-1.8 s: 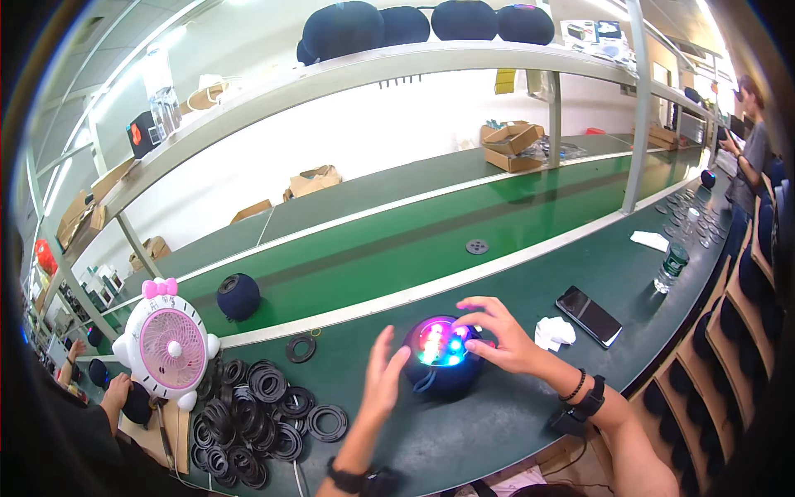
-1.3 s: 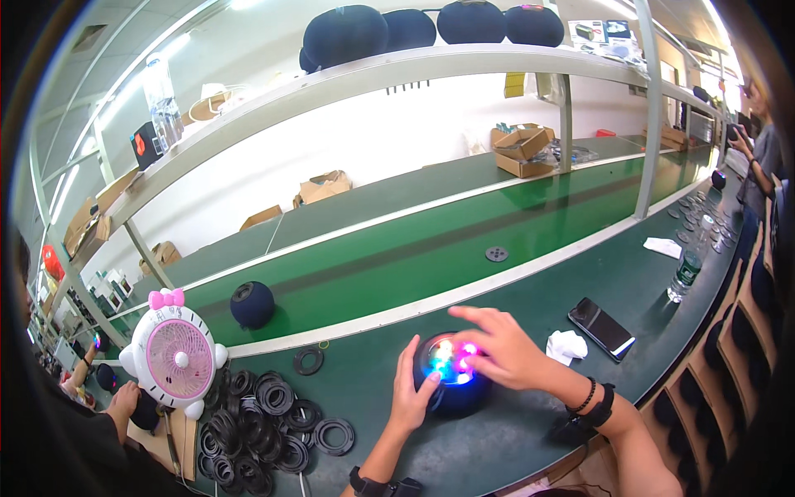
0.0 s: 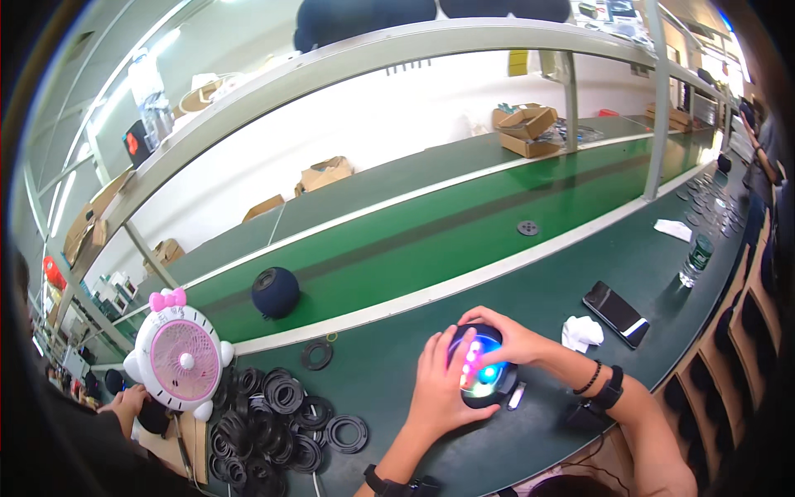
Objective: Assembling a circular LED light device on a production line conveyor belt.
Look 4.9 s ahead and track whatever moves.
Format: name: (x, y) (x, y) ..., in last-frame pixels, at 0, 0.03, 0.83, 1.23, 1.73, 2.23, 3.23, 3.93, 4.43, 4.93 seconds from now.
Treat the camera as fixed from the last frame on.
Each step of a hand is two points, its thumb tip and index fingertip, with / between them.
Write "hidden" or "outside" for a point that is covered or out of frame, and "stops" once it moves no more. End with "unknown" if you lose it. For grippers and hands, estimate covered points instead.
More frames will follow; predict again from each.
navy round LED speaker: (479, 365) (481, 365) (447, 245) (444, 247) (521, 217) stops
navy round LED speaker: (276, 292) (276, 292) (294, 286) (299, 283) (430, 363) (437, 363) (450, 380) (445, 389) (458, 388) (469, 375)
purple USB stick: (517, 395) (517, 395) (517, 395) (517, 395) (517, 395) (517, 395) (483, 380) (469, 407) (487, 398) (502, 362)
left hand: (494, 402)/(469, 332) (494, 402)/(469, 331) (314, 284)/(266, 263) (311, 276)/(278, 266) (374, 335)/(402, 328) (427, 363)/(398, 333) (431, 404)/(414, 340) (420, 416)/(409, 344) (435, 415)/(422, 350) (455, 394)/(430, 342)
right hand: (471, 369)/(458, 326) (476, 373)/(460, 324) (432, 249)/(459, 211) (443, 271)/(449, 214) (450, 404)/(437, 304) (495, 373)/(510, 343) (490, 386)/(492, 377) (474, 413)/(480, 406) (485, 404)/(497, 396) (475, 367)/(472, 329)

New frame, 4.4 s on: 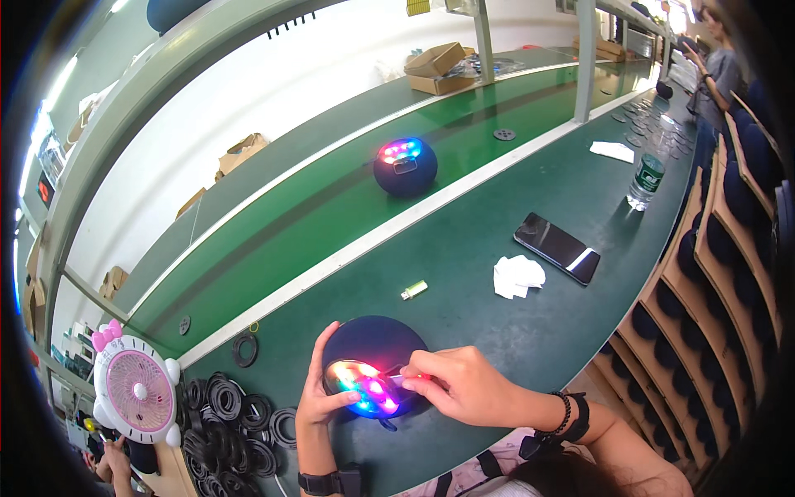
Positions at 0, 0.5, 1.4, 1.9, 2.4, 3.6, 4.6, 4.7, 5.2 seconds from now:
navy round LED speaker: (376, 367) (381, 353) (382, 353) hidden hidden (372, 341) (387, 356) stops
purple USB stick: (407, 375) (423, 326) (432, 379) hidden hidden hidden (421, 407) stops
left hand: (364, 397)/(338, 326) (378, 372)/(340, 318) (380, 374)/(339, 318) (362, 396)/(329, 330) (391, 405)/(340, 331) (371, 379)/(324, 324) (395, 377)/(342, 325) (395, 377)/(344, 324) (381, 372)/(346, 323)
right hand: (407, 383)/(419, 372) (392, 338)/(382, 294) (399, 346)/(391, 300) (380, 374)/(375, 319) (378, 376)/(378, 315) (381, 350)/(387, 306) (406, 371)/(393, 300) stops

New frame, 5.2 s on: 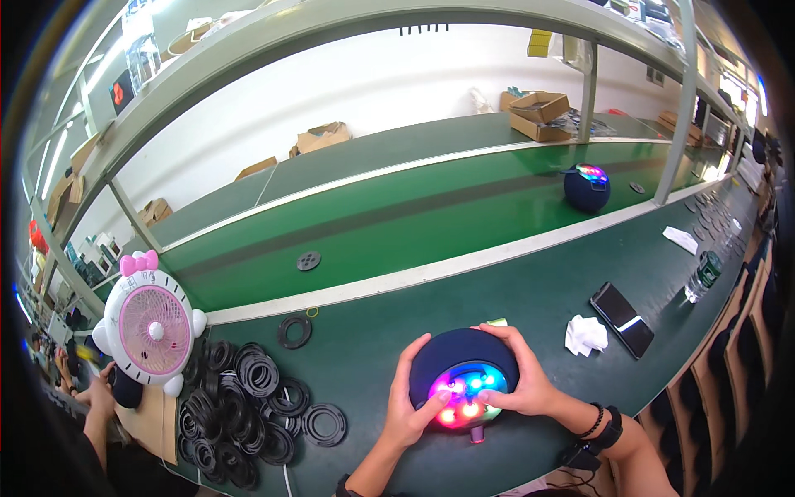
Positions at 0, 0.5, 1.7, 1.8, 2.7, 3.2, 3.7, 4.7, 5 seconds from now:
navy round LED speaker: (463, 379) (463, 378) (462, 380) (462, 378) (462, 378) (462, 378) (463, 375) (478, 370) (480, 370)
left hand: (452, 392)/(428, 336) (455, 390)/(428, 338) (452, 386)/(427, 338) (451, 385)/(428, 337) (450, 385)/(427, 338) (452, 386)/(427, 337) (454, 388)/(424, 336) (487, 401)/(444, 337) (488, 394)/(444, 335)
right hand: (475, 397)/(483, 327) (475, 398)/(481, 329) (476, 398)/(482, 328) (476, 397)/(482, 327) (475, 398)/(482, 327) (474, 397)/(482, 326) (477, 390)/(482, 323) (488, 381)/(489, 318) (492, 376)/(492, 314)

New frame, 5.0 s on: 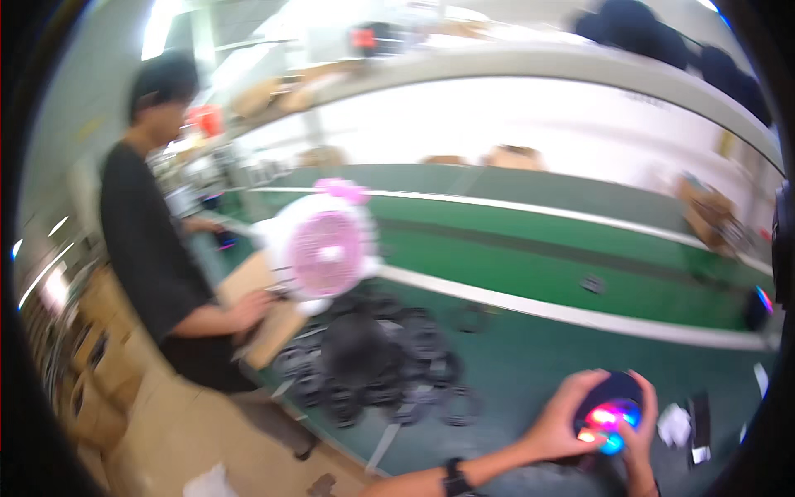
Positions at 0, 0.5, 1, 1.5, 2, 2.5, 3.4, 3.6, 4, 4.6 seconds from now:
navy round LED speaker: (609, 413) (626, 399) (583, 404) (583, 409) (582, 410) (582, 409) (580, 415) (581, 416) (572, 428) (573, 439)
purple USB stick: (587, 456) (581, 452) (574, 447) (578, 455) (578, 455) (576, 454) (607, 429) (615, 422) (628, 410) (622, 422)
left hand: (603, 435)/(604, 371) (613, 425)/(614, 368) (585, 421)/(587, 357) (587, 432)/(590, 364) (585, 430)/(588, 364) (584, 421)/(585, 363) (585, 412)/(585, 369) (585, 412)/(586, 368) (567, 398)/(562, 376) (588, 418)/(599, 391)
right hand: (615, 420)/(635, 374) (632, 409)/(641, 370) (607, 434)/(629, 375) (601, 441)/(628, 380) (605, 440)/(628, 379) unknown

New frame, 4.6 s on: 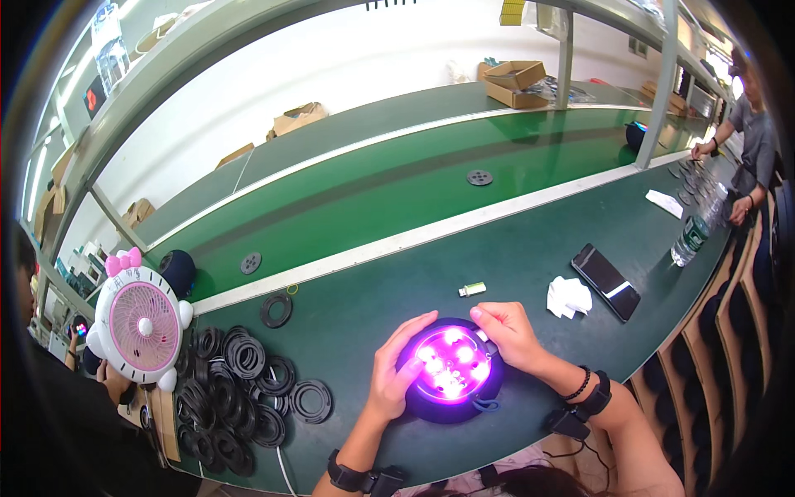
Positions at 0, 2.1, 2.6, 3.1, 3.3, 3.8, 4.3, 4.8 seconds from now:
navy round LED speaker: (450, 369) (454, 170) stops
navy round LED speaker: (176, 272) (176, 272) (195, 269) (227, 252) (318, 268) (407, 335) (415, 329) (423, 340)
purple USB stick: (484, 334) hidden (505, 307) (505, 307) (505, 307) (505, 307) (497, 302) (485, 294)
left hand: (423, 363)/(433, 318) (442, 336)/(428, 356) (460, 328)/(449, 339) (438, 325)/(435, 322) (380, 319)/(375, 309) (387, 333)/(371, 290) (393, 345)/(365, 295) (400, 357)/(389, 299)
right hand: (472, 309)/(486, 334) (270, 222)/(269, 201) (215, 297)/(201, 257) (263, 227)/(272, 220) (392, 212)/(357, 263) (458, 316)/(449, 308) (485, 304)/(504, 283) (495, 285)/(483, 281)

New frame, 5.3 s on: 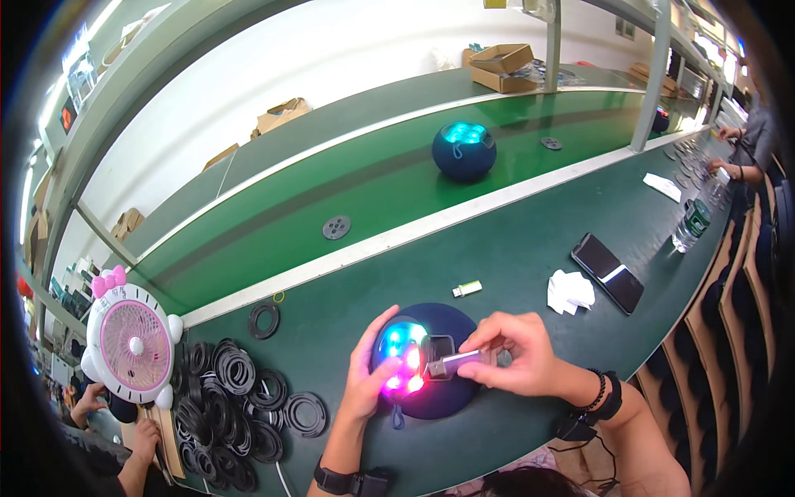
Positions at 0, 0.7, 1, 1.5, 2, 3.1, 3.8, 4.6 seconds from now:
navy round LED speaker: (426, 360) (432, 365) (435, 366) (431, 365) (431, 367) (452, 375) (429, 355) (426, 356)
purple USB stick: (460, 362) (465, 368) (475, 372) (464, 365) (462, 368) hidden (482, 384) (458, 408)
left hand: (394, 353)/(391, 311) (403, 370)/(402, 310) (410, 374)/(403, 306) (396, 356)/(403, 307) (394, 354)/(402, 307) (423, 355)/(424, 312) (350, 342)/(373, 305) (428, 383)/(390, 310)
right hand: (463, 367)/(465, 350) (471, 380)/(469, 370) (483, 387)/(480, 378) (465, 378)/(469, 368) (465, 375)/(465, 370) (454, 367)/(435, 319) (455, 337)/(448, 299) (452, 378)/(465, 301)

